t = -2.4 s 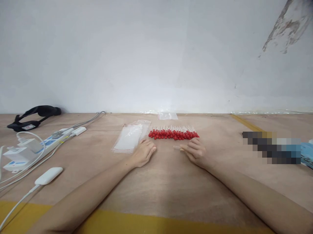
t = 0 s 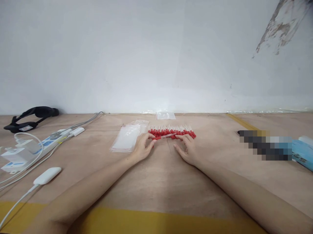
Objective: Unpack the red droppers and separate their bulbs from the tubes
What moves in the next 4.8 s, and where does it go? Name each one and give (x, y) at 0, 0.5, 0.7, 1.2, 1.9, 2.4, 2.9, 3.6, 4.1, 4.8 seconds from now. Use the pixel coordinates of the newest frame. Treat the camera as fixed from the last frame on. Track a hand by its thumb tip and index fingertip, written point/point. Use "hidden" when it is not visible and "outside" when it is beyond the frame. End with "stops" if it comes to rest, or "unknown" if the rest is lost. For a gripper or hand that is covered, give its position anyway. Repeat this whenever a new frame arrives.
red dropper bulb: (157, 138) (161, 149) (162, 151) (162, 154) (145, 136) (147, 138) hidden hidden hidden hidden
clear dropper tube: (168, 136) (169, 150) (167, 151) (168, 153) (168, 144) (157, 147) hidden hidden hidden hidden
red dropper bulb: hidden hidden hidden hidden hidden hidden (150, 132) (159, 148) (163, 152) (163, 158)
clear dropper tube: hidden hidden hidden hidden hidden hidden (153, 128) (170, 145) (171, 152) (168, 158)
left hand: (155, 140)/(155, 139) (163, 153)/(164, 147) (164, 152)/(164, 151) (163, 154)/(160, 156) (145, 139)/(149, 134) (151, 137)/(150, 138) (156, 131)/(153, 132) (156, 149)/(156, 148) (166, 158)/(168, 148) (165, 159)/(164, 159)
right hand: (176, 145)/(176, 137) (170, 150)/(168, 150) (167, 152)/(167, 153) (172, 154)/(170, 155) (172, 146)/(167, 144) (157, 154)/(159, 149) (158, 146)/(159, 141) (173, 153)/(174, 137) (172, 155)/(170, 154) (171, 159)/(169, 159)

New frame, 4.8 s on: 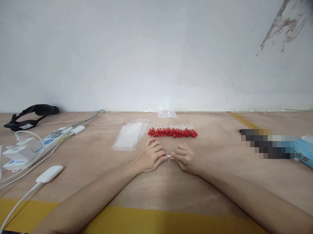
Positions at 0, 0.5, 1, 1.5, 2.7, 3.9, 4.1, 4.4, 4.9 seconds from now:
red dropper bulb: (164, 157) (164, 158) (150, 139) (144, 136) hidden hidden hidden hidden hidden
clear dropper tube: (170, 156) (170, 157) (173, 143) (165, 143) hidden hidden hidden hidden hidden
red dropper bulb: hidden hidden hidden hidden (152, 129) (165, 152) (165, 153) (164, 154) (143, 134)
clear dropper tube: hidden hidden hidden hidden hidden (170, 152) (170, 153) (169, 154) (171, 144)
left hand: (167, 157)/(166, 157) (165, 157)/(165, 159) (149, 140)/(152, 139) (146, 137)/(146, 132) (153, 128)/(152, 129) (168, 154)/(167, 153) (167, 154)/(165, 155) (165, 154)/(163, 157) (143, 134)/(146, 134)
right hand: (173, 158)/(170, 158) (176, 159)/(170, 158) (181, 147)/(175, 141) (168, 145)/(166, 145) (163, 153)/(164, 142) (170, 154)/(169, 153) (171, 155)/(170, 155) (173, 155)/(170, 154) (178, 146)/(172, 142)

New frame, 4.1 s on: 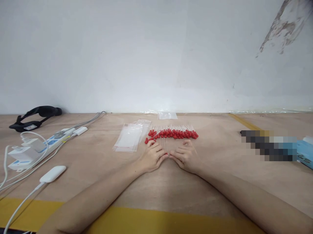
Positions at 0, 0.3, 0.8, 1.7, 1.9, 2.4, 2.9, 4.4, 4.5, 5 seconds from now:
red dropper bulb: (166, 154) (165, 155) (144, 135) hidden hidden hidden hidden hidden hidden hidden
clear dropper tube: (171, 154) (170, 155) (172, 145) hidden hidden hidden hidden hidden hidden hidden
red dropper bulb: hidden hidden hidden (148, 137) (147, 137) (164, 150) (165, 153) (143, 136) (143, 135) hidden
clear dropper tube: hidden hidden hidden (155, 134) (156, 134) (172, 150) (170, 154) (170, 144) (169, 146) hidden
left hand: (167, 155)/(166, 156) (166, 155)/(164, 158) (144, 135)/(147, 135) (152, 137)/(150, 139) (150, 138)/(149, 138) (165, 152)/(165, 149) (166, 153)/(165, 152) (149, 136)/(146, 136) (148, 135)/(146, 136) (153, 131)/(149, 134)
right hand: (172, 155)/(171, 156) (174, 156)/(171, 155) (179, 147)/(172, 143) (163, 149)/(165, 144) (173, 144)/(173, 137) (174, 152)/(172, 150) (170, 153)/(170, 155) (175, 143)/(172, 144) (173, 145)/(170, 144) (167, 149)/(168, 145)

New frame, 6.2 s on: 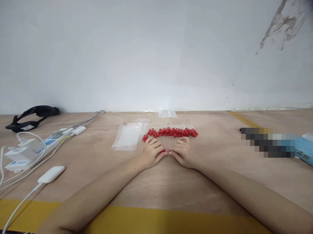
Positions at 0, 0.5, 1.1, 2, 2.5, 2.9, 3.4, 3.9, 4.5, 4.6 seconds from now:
red dropper bulb: (164, 151) (164, 154) (149, 139) (143, 133) hidden hidden hidden hidden hidden hidden
clear dropper tube: (170, 151) (169, 154) (176, 139) (172, 145) hidden hidden hidden hidden hidden hidden
red dropper bulb: hidden hidden hidden hidden (149, 129) (157, 139) (163, 150) (165, 154) (141, 131) (139, 131)
clear dropper tube: hidden hidden hidden hidden hidden (168, 137) (171, 151) (172, 154) (174, 140) (173, 141)
left hand: (168, 153)/(166, 152) (166, 155)/(163, 157) (150, 140)/(152, 142) (147, 132)/(146, 132) (153, 128)/(149, 132) (153, 141)/(153, 141) (164, 152)/(165, 146) (167, 154)/(165, 154) (140, 133)/(143, 131) (139, 132)/(141, 128)
right hand: (171, 153)/(169, 153) (172, 155)/(169, 155) (182, 143)/(177, 140) (175, 143)/(171, 141) (174, 146)/(168, 139) (177, 142)/(179, 129) (172, 153)/(170, 152) (173, 155)/(170, 154) (181, 142)/(176, 138) (179, 142)/(175, 138)

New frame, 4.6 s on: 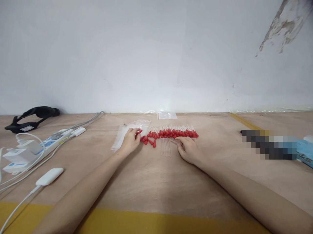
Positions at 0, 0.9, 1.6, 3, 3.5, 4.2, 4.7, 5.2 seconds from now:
red dropper bulb: hidden hidden (160, 147) (166, 154) (140, 133) (138, 132) hidden hidden
clear dropper tube: hidden hidden (171, 145) (171, 154) (177, 141) (173, 146) hidden hidden
left hand: (139, 134)/(141, 130) (152, 134)/(147, 134) (160, 148)/(157, 149) (167, 155)/(162, 159) (138, 131)/(140, 130) (140, 133)/(140, 131) (151, 132)/(148, 132) (152, 128)/(150, 130)
right hand: (180, 144)/(176, 140) (170, 152)/(170, 145) (181, 142)/(178, 136) (176, 155)/(173, 154) (183, 143)/(180, 142) (175, 146)/(175, 145) (177, 144)/(173, 142) (178, 144)/(175, 141)

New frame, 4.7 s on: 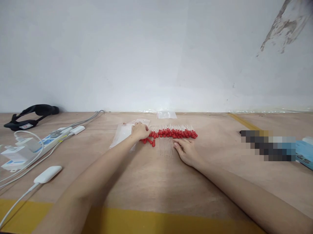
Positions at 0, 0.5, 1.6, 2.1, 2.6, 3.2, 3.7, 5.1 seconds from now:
red dropper bulb: (147, 129) (149, 128) (162, 152) (162, 154) (137, 130) hidden hidden hidden
clear dropper tube: hidden (154, 122) (168, 154) (168, 155) (176, 142) hidden hidden hidden
left hand: (150, 131)/(147, 131) (151, 127)/(149, 130) (165, 154)/(163, 153) (164, 155)/(162, 155) (137, 131)/(140, 130) (149, 130)/(147, 132) (153, 131)/(149, 131) (164, 155)/(159, 155)
right hand: (175, 144)/(172, 142) (176, 144)/(174, 140) (169, 154)/(169, 155) (174, 155)/(172, 155) (180, 143)/(176, 142) (173, 149)/(172, 145) (170, 159)/(170, 146) (169, 156)/(168, 157)

